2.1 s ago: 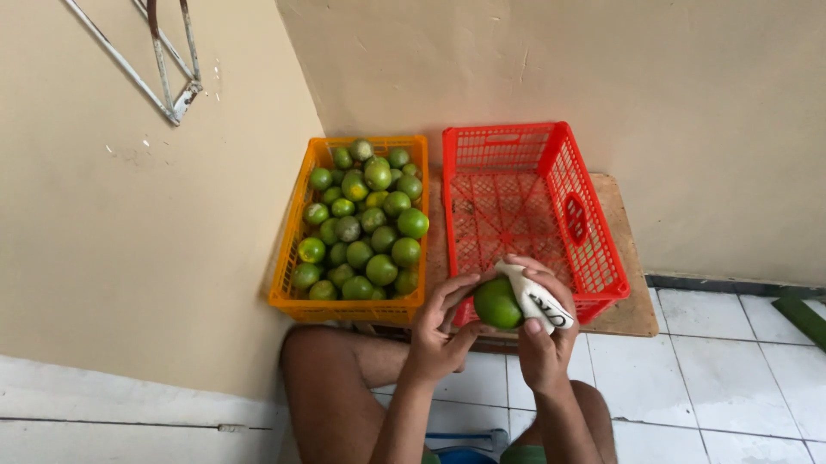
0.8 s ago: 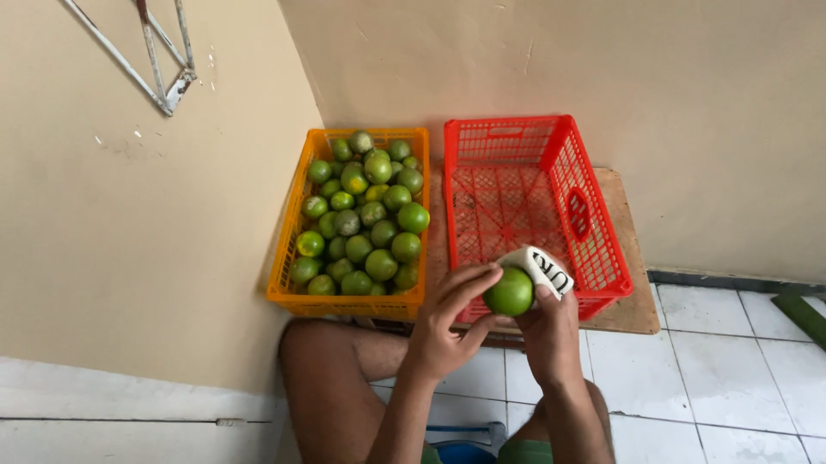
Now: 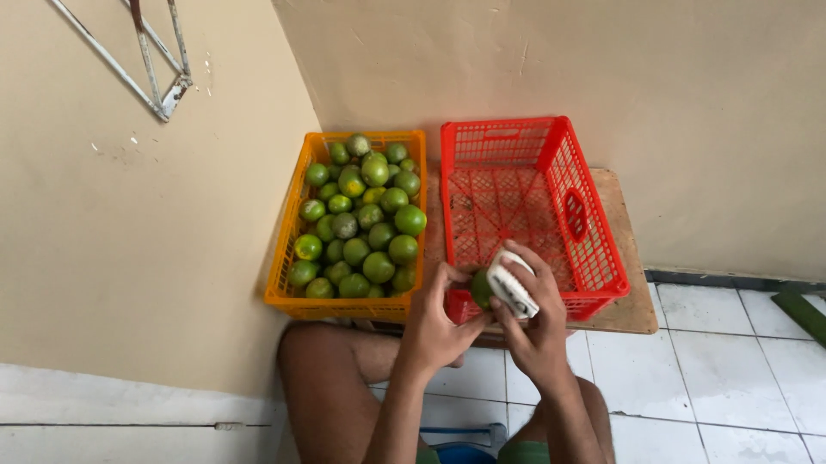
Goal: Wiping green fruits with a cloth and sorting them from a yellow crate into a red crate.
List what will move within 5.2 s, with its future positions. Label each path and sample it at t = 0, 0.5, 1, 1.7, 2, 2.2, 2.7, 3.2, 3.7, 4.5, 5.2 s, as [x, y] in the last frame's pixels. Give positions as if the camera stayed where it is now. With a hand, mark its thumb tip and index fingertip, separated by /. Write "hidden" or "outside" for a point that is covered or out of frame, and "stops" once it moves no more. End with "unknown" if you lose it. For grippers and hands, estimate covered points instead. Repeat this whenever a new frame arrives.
green citrus fruit: [484, 287] [482, 273] [478, 267] [490, 268] [508, 283] [481, 273] [502, 278] [512, 279] [495, 295] [512, 282] [497, 290]
white cloth with lettering: [512, 285] [529, 272] [521, 280] [526, 296] [549, 269] [509, 269] [544, 275] [552, 281] [526, 301] [555, 285] [532, 281]
left hand: [493, 318]/[469, 282] [499, 300]/[464, 261] [495, 295]/[458, 260] [504, 287]/[480, 254] [521, 308]/[493, 255] [499, 291]/[461, 259] [512, 311]/[492, 260] [515, 306]/[502, 257] [511, 309]/[506, 263] [511, 311]/[487, 268] [495, 325]/[480, 272]
right hand: [488, 300]/[500, 261] [525, 284]/[522, 255] [505, 294]/[509, 257] [501, 306]/[498, 255] [517, 279]/[558, 234] [492, 281]/[491, 247] [500, 300]/[544, 243] [539, 293]/[554, 253] [504, 327]/[494, 293] [537, 309]/[557, 264] [521, 299]/[517, 263]

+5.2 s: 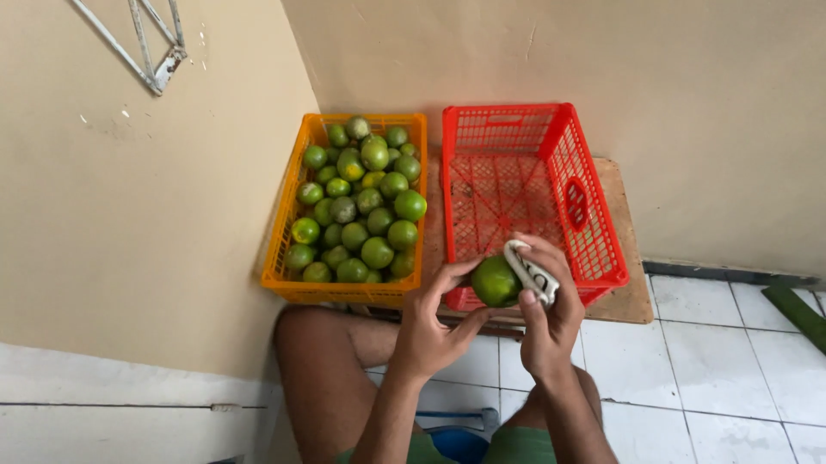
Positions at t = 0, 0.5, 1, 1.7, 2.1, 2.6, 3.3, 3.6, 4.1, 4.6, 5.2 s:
green citrus fruit: [496, 280] [493, 283] [483, 278] [494, 286] [503, 289] [513, 289] [516, 244] [483, 261] [476, 277] stops
white cloth with lettering: [532, 272] [524, 282] [514, 296] [530, 287] [545, 283] [537, 284] [541, 238] [485, 243] [494, 232] [509, 242] [508, 242]
green citrus fruit: [401, 235] [401, 235] [401, 235] [401, 235] [401, 235] [401, 235] [401, 235] [401, 235] [401, 235] [374, 230] [370, 230]
left hand: [492, 315]/[480, 261] [497, 316]/[481, 248] [498, 314]/[475, 265] [493, 314]/[491, 263] [510, 321]/[487, 269] [499, 308]/[511, 280] [444, 268]/[434, 247] [403, 245]/[389, 216] [404, 246]/[397, 218] [386, 246]/[370, 213] [383, 254]/[365, 217]
right hand: [520, 290]/[517, 253] [506, 302]/[513, 269] [485, 319]/[486, 300] [497, 302]/[522, 264] [540, 299]/[542, 262] [548, 284]/[528, 258] [497, 264]/[523, 213] [474, 282]/[471, 237] [486, 253]/[479, 223] [493, 257]/[489, 226] [495, 261]/[493, 228]

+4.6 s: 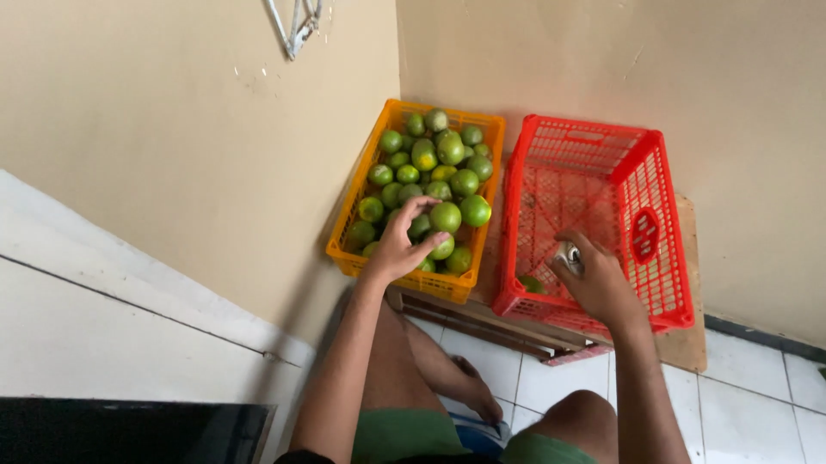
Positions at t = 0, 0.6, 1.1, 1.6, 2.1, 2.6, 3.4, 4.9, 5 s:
white cloth with lettering: [569, 256] [568, 256] [563, 258] [564, 250] [569, 243] [583, 231] [607, 234] [599, 235] [594, 235]
green citrus fruit: [445, 218] [441, 218] [443, 222] [441, 220] [441, 220] [466, 205] [570, 228] stops
left hand: [451, 236]/[440, 202] [445, 244]/[435, 205] [445, 248]/[435, 213] [443, 241]/[438, 206] [444, 242]/[433, 208] [477, 229]/[458, 191] [569, 249]/[567, 214] [567, 257]/[581, 224] [563, 255]/[577, 222]
right hand: [551, 268]/[551, 238] [552, 273]/[555, 241] [547, 276]/[549, 242] [559, 272]/[574, 228] [563, 267]/[576, 232] [577, 247]/[582, 208] [591, 247]/[598, 213] [574, 243]/[579, 210] [573, 246]/[575, 211]

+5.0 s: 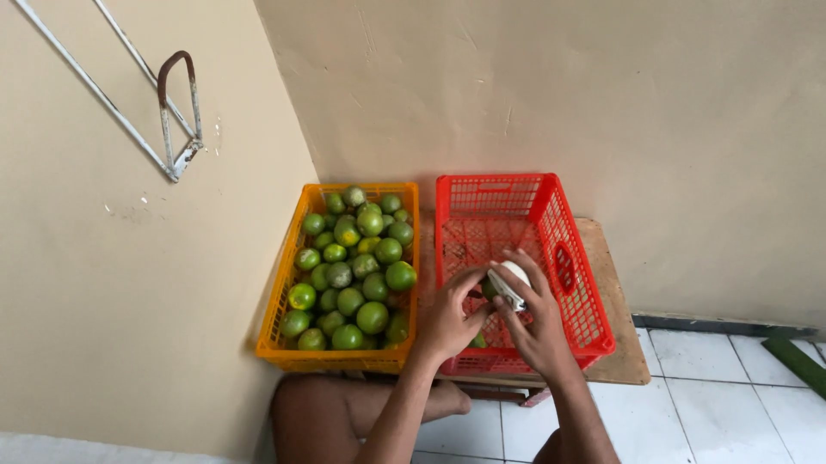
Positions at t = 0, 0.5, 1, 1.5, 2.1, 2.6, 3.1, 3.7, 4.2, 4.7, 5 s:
white cloth with lettering: [510, 284] [511, 291] [517, 295] [513, 297] [527, 295] stops
green citrus fruit: [489, 287] [491, 294] [497, 295] [499, 297] stops
left hand: [491, 305]/[495, 271] [499, 306]/[500, 275] [501, 312]/[501, 281] [494, 314]/[501, 286] [503, 318]/[502, 284] [502, 318]/[508, 288] [501, 322]/[503, 290] [503, 315]/[501, 285] [500, 317]/[500, 286] [504, 323]/[506, 293] [500, 316]/[503, 285]
right hand: [494, 297]/[487, 265] [497, 305]/[487, 275] [499, 300]/[503, 270] [492, 303]/[486, 283] [513, 290]/[508, 272] [508, 294]/[504, 276] [501, 299]/[498, 281] [496, 298]/[495, 279] [500, 292]/[499, 277] stops

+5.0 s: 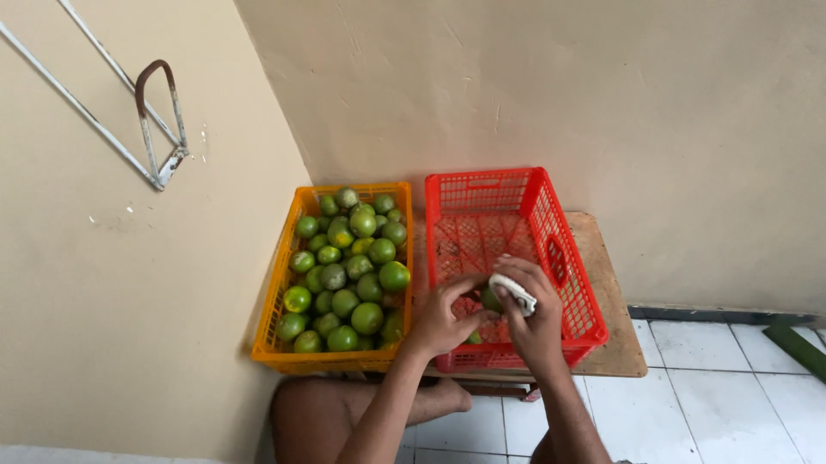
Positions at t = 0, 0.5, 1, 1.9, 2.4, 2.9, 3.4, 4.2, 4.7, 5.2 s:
white cloth with lettering: [514, 293] [510, 293] [509, 292] [535, 345] [537, 341] [540, 362] [538, 358] [517, 386] [527, 378] [525, 380]
green citrus fruit: [492, 298] [490, 301] [485, 287] [497, 342] [495, 349] [499, 358] [502, 362] [500, 356] stops
left hand: [493, 312]/[496, 281] [496, 314]/[496, 284] [493, 307]/[487, 273] [506, 373]/[493, 323] [507, 382]/[488, 331] [506, 390]/[489, 341] [508, 396]/[496, 342] [497, 397]/[505, 343] [503, 387]/[495, 338] [495, 393]/[498, 340]
right hand: [495, 286]/[492, 271] [490, 289]/[487, 274] [490, 291]/[491, 269] [524, 346]/[523, 310] [529, 342]/[533, 302] [523, 361]/[524, 323] [526, 359]/[523, 322] [492, 392]/[490, 365] [498, 378]/[505, 357] [495, 387]/[500, 366]

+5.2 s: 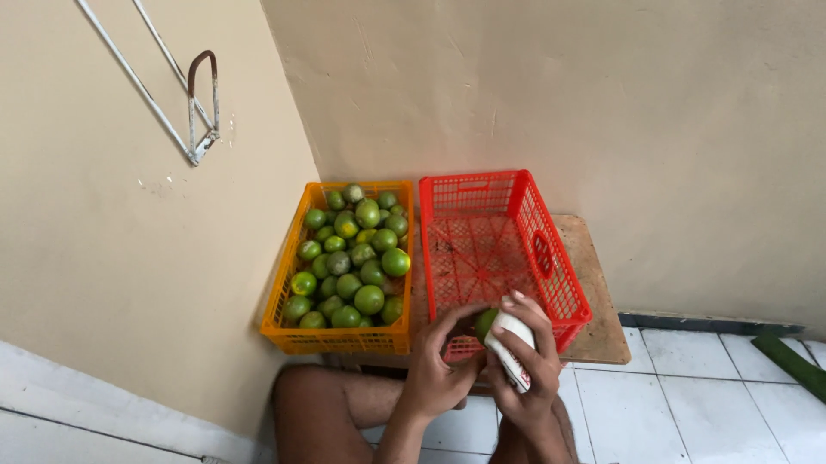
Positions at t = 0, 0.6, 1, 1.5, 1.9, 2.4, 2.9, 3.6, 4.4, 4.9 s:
white cloth with lettering: [511, 347] [517, 342] [516, 341] [523, 333] [514, 346] [512, 352] [524, 343] [524, 333] [520, 343] [516, 342]
right hand: [484, 355]/[489, 333] [495, 344]/[499, 313] [496, 348]/[500, 314] [506, 338]/[507, 306] [491, 359]/[491, 333] [490, 361]/[490, 334] [512, 347]/[510, 316] [498, 334]/[510, 299] [497, 349]/[502, 313] [493, 353]/[498, 313]

